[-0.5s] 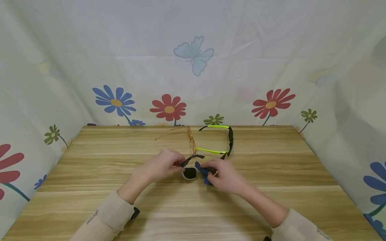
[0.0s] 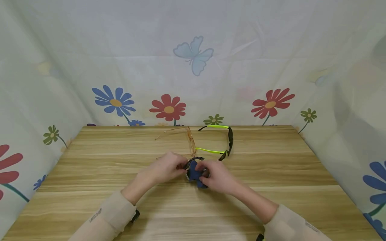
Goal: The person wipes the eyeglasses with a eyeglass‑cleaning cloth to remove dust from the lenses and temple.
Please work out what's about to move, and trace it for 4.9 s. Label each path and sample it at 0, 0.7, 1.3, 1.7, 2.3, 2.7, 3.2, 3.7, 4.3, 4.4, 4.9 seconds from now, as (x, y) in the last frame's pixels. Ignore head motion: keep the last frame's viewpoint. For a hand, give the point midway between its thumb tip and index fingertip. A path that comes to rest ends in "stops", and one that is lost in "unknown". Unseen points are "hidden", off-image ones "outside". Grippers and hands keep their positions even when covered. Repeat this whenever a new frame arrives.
blue eyeglass-cleaning cloth: (196, 173) (194, 170) (194, 168) (194, 168) (195, 169) (194, 167) stops
left hand: (189, 170) (191, 171) (191, 167) (189, 167) (193, 166) (194, 166) (194, 162) stops

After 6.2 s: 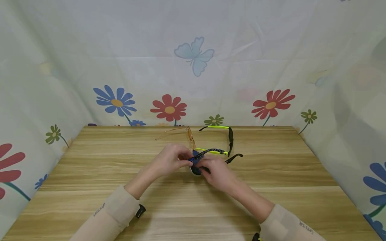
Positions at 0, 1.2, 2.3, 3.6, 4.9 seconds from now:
blue eyeglass-cleaning cloth: (197, 161) (207, 166) (206, 168) (207, 169) (209, 167)
right hand: (200, 166) (211, 168) (209, 169) (211, 169) (213, 165)

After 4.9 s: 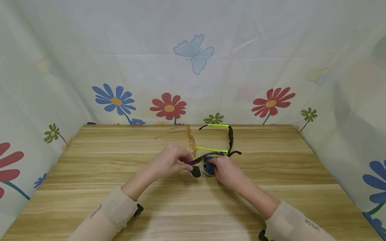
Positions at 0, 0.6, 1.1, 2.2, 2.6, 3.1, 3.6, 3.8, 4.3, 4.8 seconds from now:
pale-framed sunglasses with black temples: (202, 166) (199, 159) (198, 157) (199, 152) (200, 151) (201, 152) (202, 157) (202, 158) (197, 162) (192, 164)
blue eyeglass-cleaning cloth: (209, 166) (212, 166) (225, 162) (225, 146) (221, 147) (220, 148) (219, 148) (218, 148) (214, 147) (209, 148)
left hand: (196, 165) (195, 167) (194, 168) (193, 170) (195, 168) (196, 169) (200, 180) (203, 174) (198, 161) (198, 163)
right hand: (214, 164) (217, 163) (229, 162) (228, 143) (222, 143) (220, 144) (221, 146) (220, 147) (215, 149) (211, 151)

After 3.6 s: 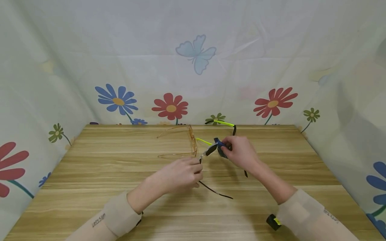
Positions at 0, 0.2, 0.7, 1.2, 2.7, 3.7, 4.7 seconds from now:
pale-framed sunglasses with black temples: (204, 157) (204, 158) (199, 162) (194, 164) (189, 160) (181, 154) (185, 157)
blue eyeglass-cleaning cloth: (221, 148) (219, 148) (215, 147) (210, 148) (209, 150) (217, 153) (215, 149)
left hand: (201, 180) (205, 174) (200, 161) (199, 163) (192, 158) (183, 152) (186, 156)
right hand: (223, 147) (222, 147) (217, 149) (213, 151) (212, 153) (219, 156) (217, 147)

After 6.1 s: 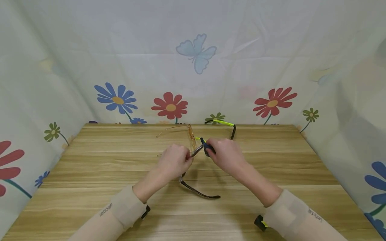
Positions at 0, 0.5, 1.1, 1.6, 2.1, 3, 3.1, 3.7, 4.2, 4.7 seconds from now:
pale-framed sunglasses with black temples: (191, 160) (193, 162) (192, 162) (192, 161) (192, 158) (188, 145) (185, 141) (187, 143) (188, 139) (188, 137)
blue eyeglass-cleaning cloth: (207, 148) (206, 146) (207, 145) (210, 147) (214, 150) (228, 148) (231, 148) (213, 150) (200, 157) (197, 159)
left hand: (194, 159) (196, 162) (197, 161) (197, 160) (197, 157) (192, 144) (189, 142) (191, 142) (192, 139) (193, 137)
right hand: (209, 147) (209, 147) (210, 144) (214, 146) (218, 147) (231, 143) (234, 143) (217, 148) (204, 156) (197, 162)

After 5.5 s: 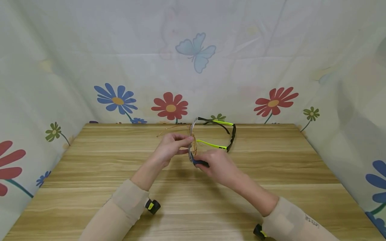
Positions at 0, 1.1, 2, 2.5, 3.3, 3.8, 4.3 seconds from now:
pale-framed sunglasses with black temples: (192, 139) (186, 137) (181, 137) (185, 140) (188, 137) (190, 138) (191, 138)
blue eyeglass-cleaning cloth: (198, 161) (204, 160) (219, 150) (201, 157) (195, 161) stops
left hand: (196, 139) (189, 137) (184, 136) (189, 138) (193, 136) stops
right hand: (197, 163) (208, 159) (221, 149) (204, 156) (197, 160) stops

